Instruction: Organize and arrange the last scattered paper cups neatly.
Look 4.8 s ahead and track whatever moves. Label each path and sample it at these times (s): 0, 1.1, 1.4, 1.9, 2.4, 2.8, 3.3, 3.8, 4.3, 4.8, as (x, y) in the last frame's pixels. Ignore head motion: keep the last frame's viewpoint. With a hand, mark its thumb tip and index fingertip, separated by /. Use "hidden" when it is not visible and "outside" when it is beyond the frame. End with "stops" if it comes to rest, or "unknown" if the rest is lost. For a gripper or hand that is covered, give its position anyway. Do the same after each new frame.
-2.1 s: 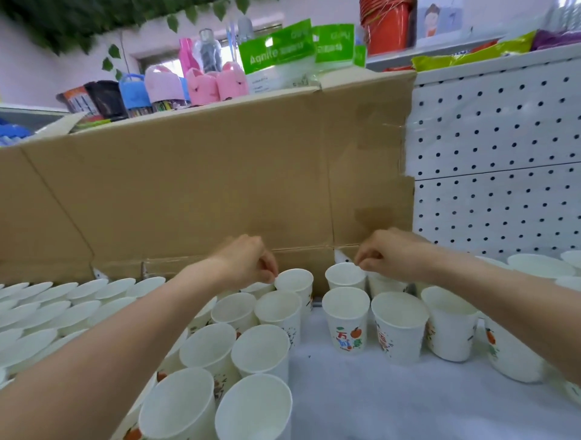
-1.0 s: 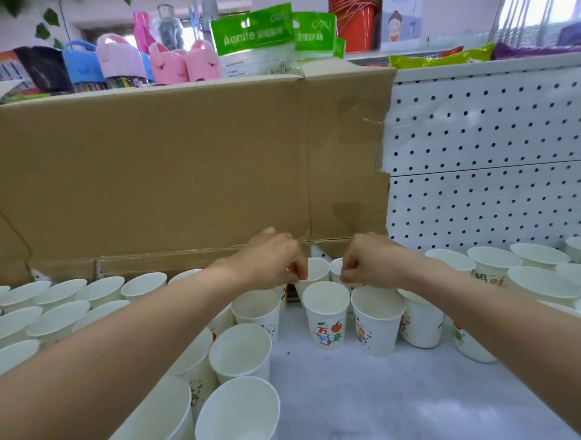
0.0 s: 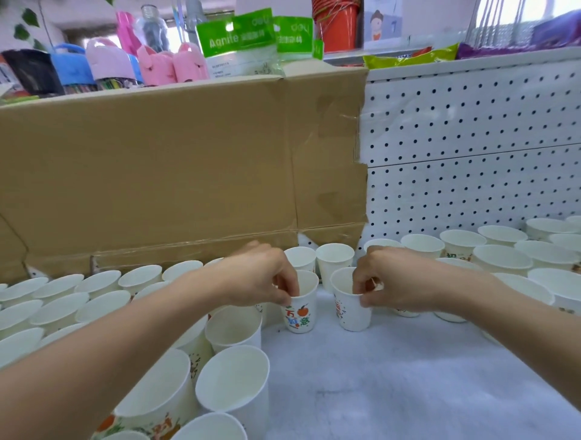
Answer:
white printed paper cup: (300, 302) (296, 298) (295, 301) (302, 286) stops
white printed paper cup: (351, 298) (336, 294) (345, 290) stops
white printed paper cup: (408, 307) (408, 307) (408, 307) (409, 289) (417, 324) (340, 351) (305, 345) (299, 342) (295, 343) (306, 331)
white printed paper cup: (456, 286) (456, 286) (456, 286) (463, 292) (476, 315) (416, 350) (379, 352) (354, 336) (351, 323) (351, 323)
left hand: (291, 298)/(296, 296) (286, 294)/(295, 294) (305, 288)/(310, 280) (437, 273)/(396, 246) (452, 315)/(419, 280) (375, 343)/(330, 314) (327, 342)/(306, 291) (318, 340)/(304, 300) (316, 338)/(297, 330) outside/(508, 260)
right hand: (359, 298)/(359, 298) (343, 287)/(340, 289) (364, 256)/(353, 243) (436, 277)/(442, 240) (442, 303)/(441, 253) (380, 338)/(400, 308) (374, 358)/(348, 284) (348, 349)/(346, 287) (355, 351)/(364, 280) outside

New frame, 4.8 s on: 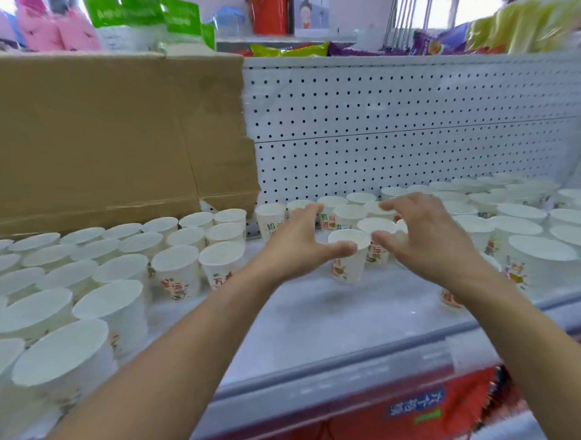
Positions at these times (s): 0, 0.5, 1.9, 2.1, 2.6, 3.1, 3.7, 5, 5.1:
white printed paper cup: (349, 255) (347, 268) (164, 315) (167, 312) (177, 304) stops
white printed paper cup: (394, 240) (420, 241) (232, 313) (226, 305) (230, 289) stops
white printed paper cup: (376, 239) (376, 239) (376, 239) (376, 239) (376, 239) (381, 240) (251, 309) (152, 371) (152, 371)
white printed paper cup: (463, 286) (463, 286) (463, 286) (463, 286) (463, 286) (462, 277) (325, 294) (215, 343) (215, 343)
left hand: (358, 248)/(328, 206) (373, 255)/(340, 230) (179, 306)/(172, 261) (192, 291)/(172, 263) (250, 269)/(231, 225) (373, 235)/(382, 230) (243, 322)/(245, 308) (188, 326)/(193, 280) (252, 270)/(246, 242)
right hand: (374, 231)/(381, 203) (416, 249)/(401, 208) (213, 318)/(220, 251) (203, 309)/(221, 248) (249, 285)/(261, 236) (449, 278)/(466, 228) (320, 300)/(320, 247) (250, 321)/(251, 263) (308, 246)/(304, 218)

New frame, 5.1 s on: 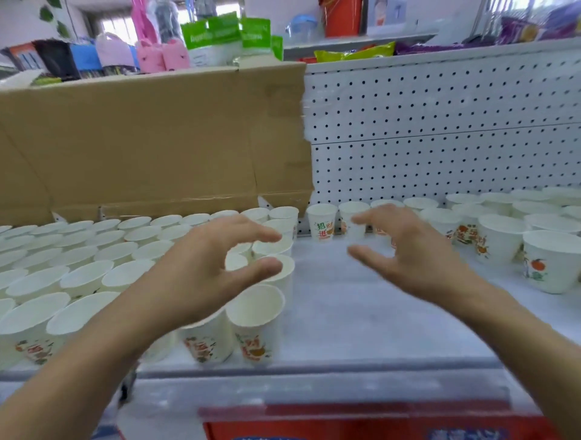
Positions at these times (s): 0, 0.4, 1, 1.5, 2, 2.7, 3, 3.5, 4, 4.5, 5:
white printed paper cup: (321, 221) (329, 218) (326, 212) (347, 200) (347, 200) (347, 200) (347, 200) (347, 200) hidden hidden hidden
white printed paper cup: (353, 220) (360, 216) (350, 207) (376, 183) stops
white printed paper cup: (403, 230) (403, 230) (403, 230) (406, 227) (394, 223) (388, 232) (350, 235) (320, 231) (323, 227) stops
white printed paper cup: (441, 223) (441, 223) (441, 223) (441, 223) (441, 223) (441, 227) (397, 236) (351, 232) stops
white printed paper cup: (420, 204) (420, 204) (420, 204) (420, 204) (420, 204) (420, 204) (420, 204) (420, 204) (420, 204) (431, 212) (367, 184)
white printed paper cup: hidden hidden hidden hidden hidden (471, 212) (471, 212) (471, 212) (471, 212) (467, 212) (396, 227)
left hand: (288, 259)/(287, 235) (335, 209)/(330, 200) (327, 217)/(322, 206) (382, 206)/(391, 198) (385, 199)/(388, 195) (396, 235)/(402, 213) (357, 241)/(360, 218) (324, 237)/(324, 209) (378, 207)/(372, 194) (427, 197)/(430, 204) (368, 177)/(371, 178)
right hand: (348, 246)/(349, 218) (361, 205)/(357, 200) (355, 208)/(345, 202) (398, 220)/(399, 216) (397, 222)/(397, 221) (435, 232)/(418, 202) (386, 235)/(380, 207) (337, 228)/(347, 201) (410, 186)/(415, 178) (467, 214)/(468, 211) (397, 221)/(396, 224)

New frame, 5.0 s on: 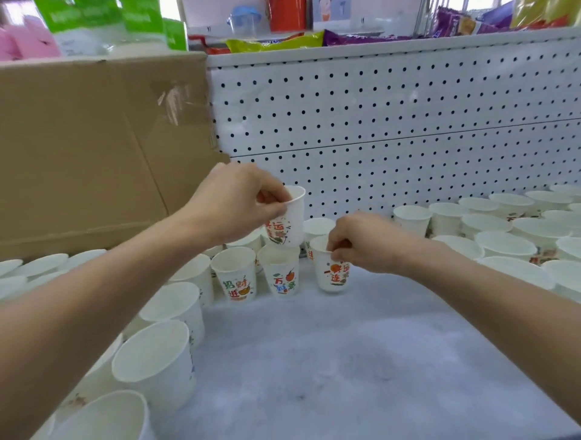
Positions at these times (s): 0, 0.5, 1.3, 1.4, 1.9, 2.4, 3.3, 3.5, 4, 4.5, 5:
white printed paper cup: (285, 216) (241, 314) (231, 312) (231, 312) (231, 312) (231, 312) (231, 312) (231, 312) hidden hidden hidden
white printed paper cup: (330, 263) (318, 273) (325, 256) stops
white printed paper cup: (502, 297) (502, 297) (502, 297) (502, 297) (526, 300) (328, 330) (291, 305) stops
white printed paper cup: outside outside outside outside outside (410, 330) (342, 299) stops
white printed paper cup: (454, 262) (454, 262) (454, 262) (454, 262) (454, 262) (454, 262) (454, 262) (454, 262) (454, 298) (271, 376) (251, 382)
white printed paper cup: hidden hidden (508, 256) (508, 256) (508, 256) (508, 256) (508, 256) (508, 256) (493, 276) (373, 411) (325, 400)
left hand: (287, 205)/(293, 206) (249, 298)/(257, 296) (268, 296)/(263, 268) (329, 285)/(325, 244) (530, 299)/(535, 287) (330, 314)/(336, 306) (347, 266)/(335, 245) (451, 250)/(452, 225) (447, 299)/(453, 295) (229, 393)/(260, 354) (251, 363)/(263, 352)
right hand: (334, 252)/(332, 256) (299, 263)/(300, 252) (281, 327)/(277, 284) (320, 327)/(315, 279) outside (419, 310)/(415, 313) (411, 278)/(383, 254) (515, 239)/(500, 228) (508, 268)/(495, 269) (359, 400)/(342, 349) (340, 389)/(342, 385)

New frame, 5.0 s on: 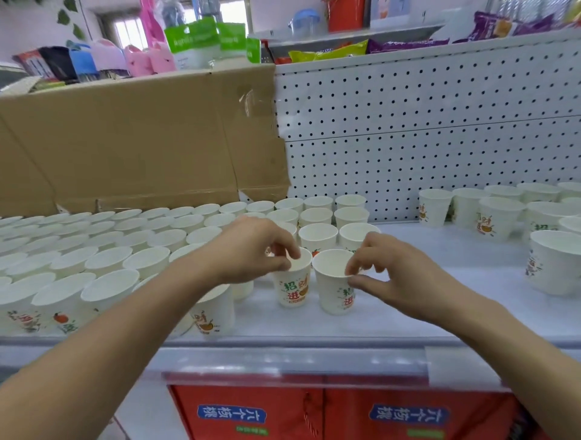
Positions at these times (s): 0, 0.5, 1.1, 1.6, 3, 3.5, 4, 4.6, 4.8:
white printed paper cup: (291, 276) (292, 275) (274, 270) (278, 256) stops
white printed paper cup: (335, 280) (332, 272) (317, 270) hidden hidden (320, 264) stops
white printed paper cup: (555, 261) (555, 261) (555, 261) (555, 261) (306, 285) (267, 281) (262, 297) (273, 297) (270, 295)
white printed paper cup: outside outside outside outside (396, 272) (377, 272) (376, 272) (370, 269) (367, 263)
left hand: (292, 260)/(300, 257) (289, 266)/(295, 265) (277, 264)/(278, 261) (402, 264)/(387, 206) (339, 287)/(307, 239) (286, 290)/(277, 233) (289, 308)/(275, 252) (280, 317)/(273, 287) (373, 258)/(356, 222)
right hand: (346, 280)/(348, 278) (336, 279)/(337, 275) (322, 266)/(319, 265) (390, 268)/(393, 222) (390, 292)/(385, 232) (362, 275)/(380, 220) (353, 275)/(384, 220) (355, 283)/(375, 220) (416, 268)/(432, 215)

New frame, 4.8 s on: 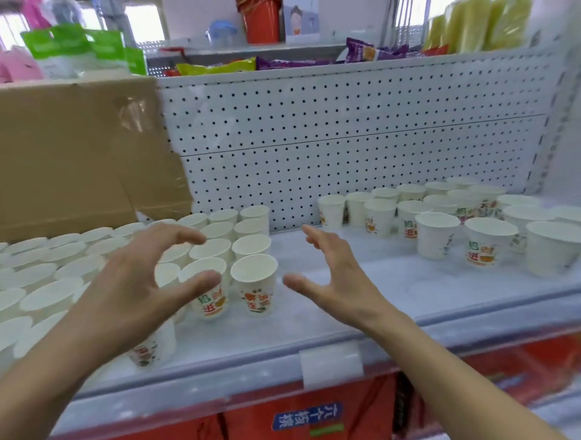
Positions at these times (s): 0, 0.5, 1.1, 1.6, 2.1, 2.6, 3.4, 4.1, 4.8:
white printed paper cup: (437, 234) (443, 233) (394, 243) (222, 309) (212, 319) (210, 321) (200, 325) hidden hidden
white printed paper cup: (488, 241) (490, 239) (442, 252) (284, 293) (267, 307) (269, 307) (238, 310) stops
white printed paper cup: (331, 210) (331, 210) (331, 210) (331, 210) (331, 210) (331, 210) (331, 210) (310, 214) (290, 217)
white printed paper cup: (358, 208) (358, 208) (358, 208) (358, 208) (358, 208) (358, 208) (358, 208) (340, 208) (317, 209)
left hand: (219, 278)/(209, 242) (470, 234)/(428, 198) (417, 235)/(388, 202) (248, 311)/(218, 264) (218, 338)/(220, 271) (206, 332)/(208, 330) (317, 196)/(322, 190) (303, 208)/(308, 207) (290, 214)/(291, 211)
right hand: (285, 277)/(303, 223) (466, 231)/(497, 190) (431, 248)/(436, 201) (270, 311)/(271, 243) (253, 328)/(246, 267) (252, 329)/(258, 323) (362, 192)/(358, 195) (346, 202)/(345, 203) (327, 205)/(324, 207)

